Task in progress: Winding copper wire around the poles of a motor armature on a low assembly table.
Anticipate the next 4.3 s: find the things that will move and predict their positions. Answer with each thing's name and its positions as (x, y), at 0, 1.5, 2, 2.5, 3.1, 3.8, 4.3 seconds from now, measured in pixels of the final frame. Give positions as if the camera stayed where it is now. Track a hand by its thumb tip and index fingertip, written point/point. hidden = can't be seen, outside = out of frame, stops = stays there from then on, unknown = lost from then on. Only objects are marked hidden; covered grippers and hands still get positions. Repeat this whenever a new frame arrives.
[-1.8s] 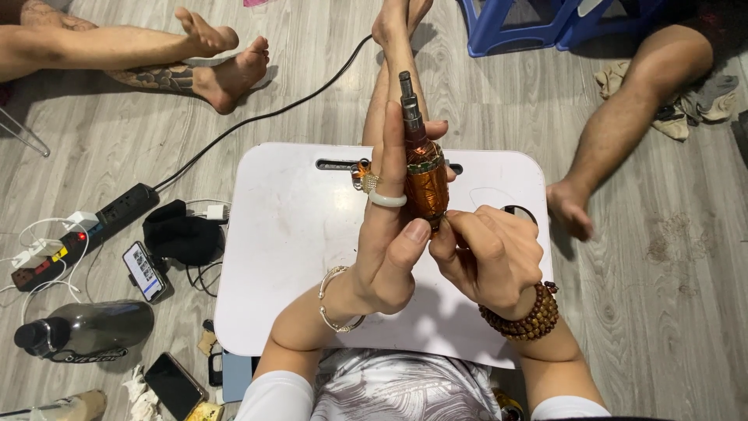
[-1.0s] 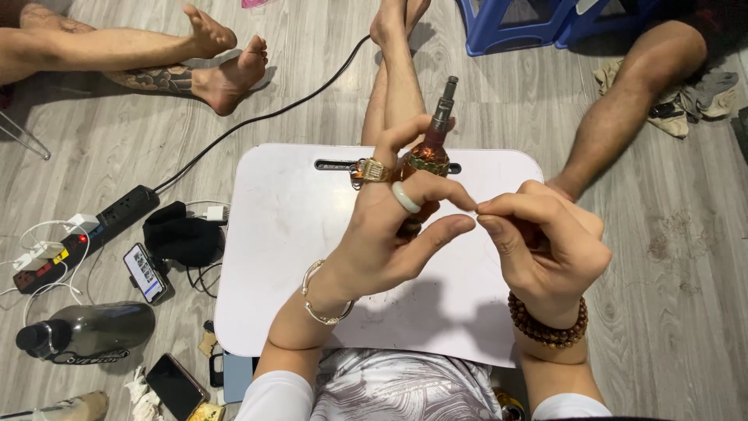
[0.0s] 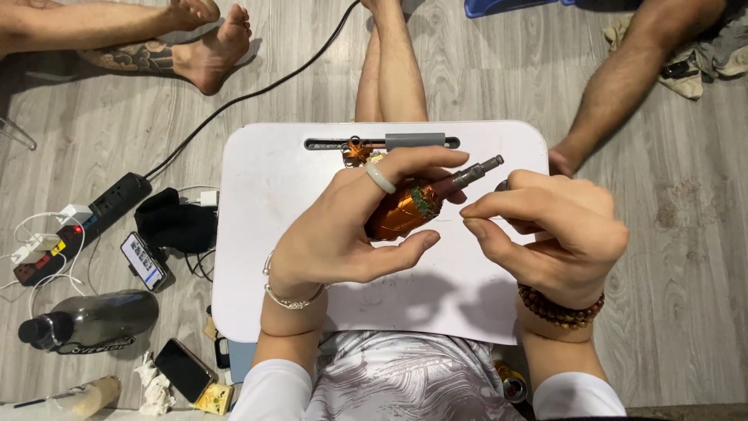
copper-wound motor armature: (411, 203) hidden (201, 324) (188, 155) (389, 186) (416, 186) (396, 186)
thin copper wire strand: (458, 218) (478, 221) hidden hidden (441, 210) (487, 188) (486, 192)
left hand: (431, 243)/(457, 159) (250, 386)/(266, 382) (237, 354)/(247, 314) (222, 176)/(164, 95) (388, 208)/(402, 105) (393, 177)/(437, 113) (373, 171)/(410, 110)
right hand: (468, 223)/(477, 210) (520, 215)/(534, 203) (627, 286)/(643, 265) (611, 216)/(594, 195) (451, 204)/(458, 201) (504, 186)/(514, 182) (501, 188)/(512, 184)

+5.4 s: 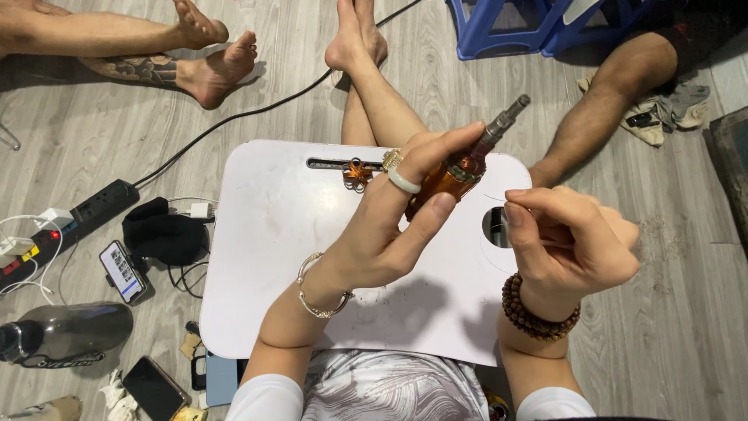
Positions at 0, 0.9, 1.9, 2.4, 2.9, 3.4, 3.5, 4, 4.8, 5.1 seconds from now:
copper-wound motor armature: (449, 182) (471, 189) (463, 201) (450, 183) (449, 177) (443, 180) (441, 181) (429, 181) (437, 188) (444, 192)
thin copper wire strand: (497, 199) (494, 202) (486, 209) (479, 198) (471, 187) (468, 189) (467, 189) (464, 191) (460, 201) hidden
left hand: (452, 197)/(475, 132) (453, 218)/(498, 156) (449, 225)/(493, 163) (441, 204)/(471, 137) (444, 199)/(470, 129) (436, 204)/(467, 136) (438, 207)/(468, 139) (424, 198)/(452, 127) (432, 213)/(463, 143) (439, 218)/(471, 147)
right hand: (508, 200)/(523, 194) (498, 198)/(509, 198) (493, 208)/(501, 209) (470, 188)/(483, 177) (478, 186)/(482, 185) (470, 184)/(474, 183) (474, 184)/(474, 186) (473, 190)/(481, 186) (467, 190)/(472, 192) (463, 192)/(470, 192)

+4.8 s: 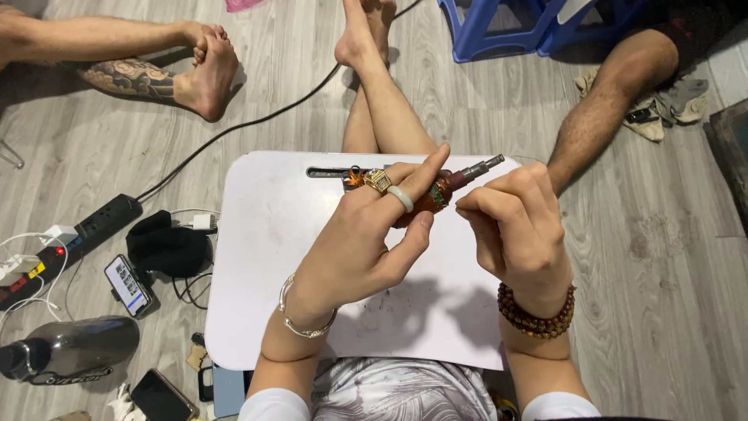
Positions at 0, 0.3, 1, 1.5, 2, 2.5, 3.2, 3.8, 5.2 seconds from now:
copper-wound motor armature: (428, 199) (435, 202) (436, 209) (425, 217) (421, 216) (428, 220) (442, 184) (422, 177) (422, 205)
thin copper wire strand: (453, 209) hidden hidden hidden hidden hidden (448, 202) (450, 195) (460, 180)
left hand: (424, 223)/(452, 153) (432, 228)/(460, 157) (423, 241)/(455, 162) (414, 241)/(453, 168) (413, 240)/(448, 168) (423, 242)/(459, 171) (436, 199)/(458, 133) (429, 181)/(440, 131) (406, 188)/(450, 156)
right hand: (459, 198)/(464, 200) (456, 200)/(462, 200) (469, 189)/(472, 196) (461, 204)/(465, 200) (459, 201)/(457, 203) (459, 209)/(461, 204) (454, 201)/(462, 201) (461, 197)/(467, 196) (463, 181)/(469, 183)

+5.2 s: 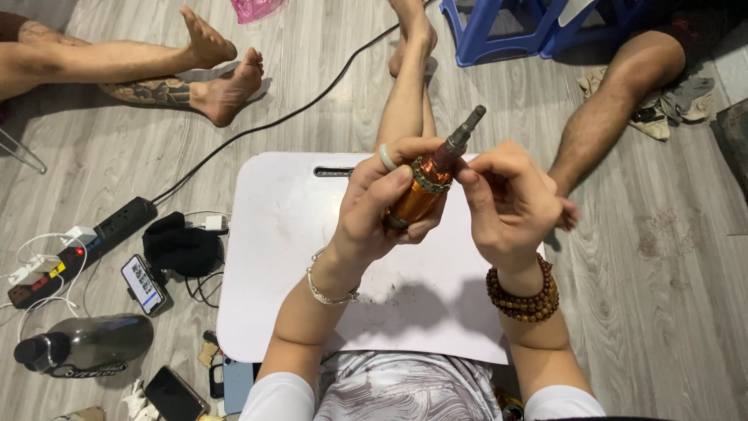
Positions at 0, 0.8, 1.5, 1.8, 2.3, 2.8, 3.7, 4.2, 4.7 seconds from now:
copper-wound motor armature: (421, 191) (430, 212) (420, 174) (418, 176) (418, 185) (422, 178) (425, 177) (427, 183) (424, 185)
thin copper wire strand: (458, 167) (461, 174) (463, 180) (477, 167) (450, 196) (486, 166) (487, 163) (484, 168) (481, 169)
left hand: (406, 175)/(447, 143) (442, 219)/(436, 173) (445, 174)/(441, 133) (447, 177)/(434, 139) (443, 198)/(442, 142) (439, 191)/(441, 135) (412, 181)/(443, 131) stops
right hand: (461, 169)/(467, 170) (449, 176)/(453, 172) (450, 204)/(455, 206) (452, 212)/(458, 212) (463, 202)/(463, 196) (448, 205)/(452, 204) (445, 211)/(449, 210) (460, 199)/(467, 188) (450, 198)/(455, 194)

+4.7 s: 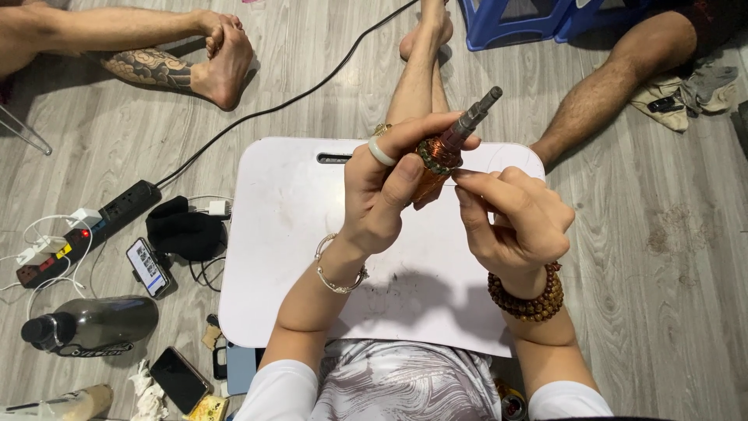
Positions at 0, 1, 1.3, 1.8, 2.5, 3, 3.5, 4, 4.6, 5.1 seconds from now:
thin copper wire strand: (491, 154) (484, 152) (484, 153) (467, 160) (511, 167) (547, 149) (519, 146) (470, 135) (525, 101) (518, 119)
left hand: (420, 163)/(448, 118) (434, 180)/(462, 134) (431, 177)/(467, 132) (420, 156)/(452, 115) (446, 165)/(469, 108) (459, 188)/(467, 142) (445, 179)/(461, 127) (428, 171)/(447, 106) (434, 180)/(448, 111) (442, 173)/(451, 106)
right hand: (458, 185)/(463, 181) (470, 179)/(479, 174) (473, 177)/(483, 169) (468, 162)/(471, 160) (542, 162)/(552, 160) (660, 136)/(661, 141) (578, 147)/(611, 122) (449, 159)/(457, 153) (465, 160)/(461, 162) (460, 179)/(457, 172)

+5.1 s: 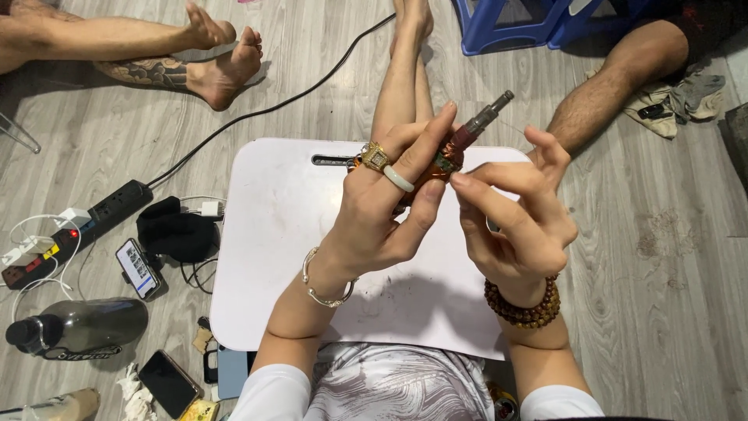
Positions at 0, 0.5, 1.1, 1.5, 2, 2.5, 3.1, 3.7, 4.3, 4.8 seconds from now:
copper-wound motor armature: (434, 172) (414, 162) (382, 147) (357, 150) (328, 147) (330, 145) (323, 146) (319, 148) (359, 189) (363, 191)
thin copper wire strand: (514, 131) (418, 193) hidden hidden hidden hidden (414, 189) (466, 168) (477, 131) (464, 119)
left hand: (439, 183)/(449, 117) (403, 156)/(427, 98) (358, 141)/(370, 83) (329, 144)/(333, 68) (300, 144)/(296, 65) (307, 142)/(301, 66) (333, 140)/(296, 58) (322, 142)/(303, 64) (353, 183)/(383, 116) (354, 186)/(395, 122)
right hand: (456, 189)/(454, 182) (418, 207)/(425, 199) (396, 223)/(395, 221) (380, 231)/(372, 225) (361, 211)/(356, 208) (372, 201)/(370, 201) (459, 187)/(453, 181) (562, 135)/(568, 131) (539, 87)/(542, 87) (491, 95)/(490, 92)

